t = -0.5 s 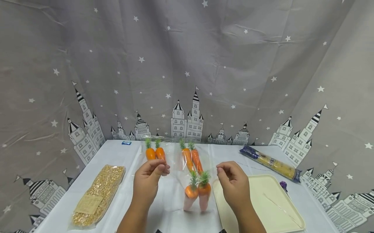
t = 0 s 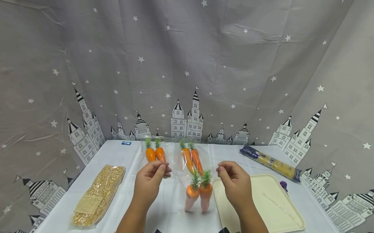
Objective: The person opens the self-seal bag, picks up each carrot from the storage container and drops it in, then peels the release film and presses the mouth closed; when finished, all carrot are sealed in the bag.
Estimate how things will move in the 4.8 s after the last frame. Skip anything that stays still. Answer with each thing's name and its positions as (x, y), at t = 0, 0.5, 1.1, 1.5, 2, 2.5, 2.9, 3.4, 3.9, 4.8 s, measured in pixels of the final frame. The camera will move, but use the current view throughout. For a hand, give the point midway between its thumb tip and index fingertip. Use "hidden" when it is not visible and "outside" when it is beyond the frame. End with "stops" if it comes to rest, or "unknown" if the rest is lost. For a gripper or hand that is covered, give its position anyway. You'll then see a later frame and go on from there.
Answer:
clear self-seal bag with two carrots: (197, 190) (200, 191) (202, 191) (201, 190) (201, 191) (202, 191) (203, 193) stops
left hand: (160, 164) (161, 164) (162, 164) (162, 166) (161, 167) (164, 168) (165, 171) (168, 164) (170, 170) (170, 170)
right hand: (213, 167) (217, 166) (220, 165) (219, 168) (221, 172) (223, 173) (225, 173) (220, 174) (224, 171) (221, 168)

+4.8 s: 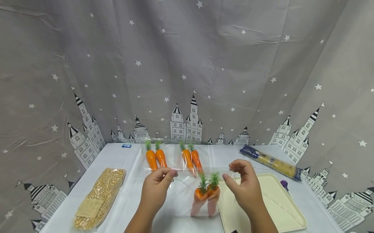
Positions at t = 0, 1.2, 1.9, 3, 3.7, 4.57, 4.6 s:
clear self-seal bag with two carrots: (205, 194) (203, 197) (203, 197) (202, 197) (203, 200) (198, 198) (198, 198)
left hand: (170, 172) (173, 177) (171, 175) (169, 176) (186, 201) (183, 200) (182, 200)
right hand: (220, 168) (177, 179) (191, 179) (212, 174) (195, 202) stops

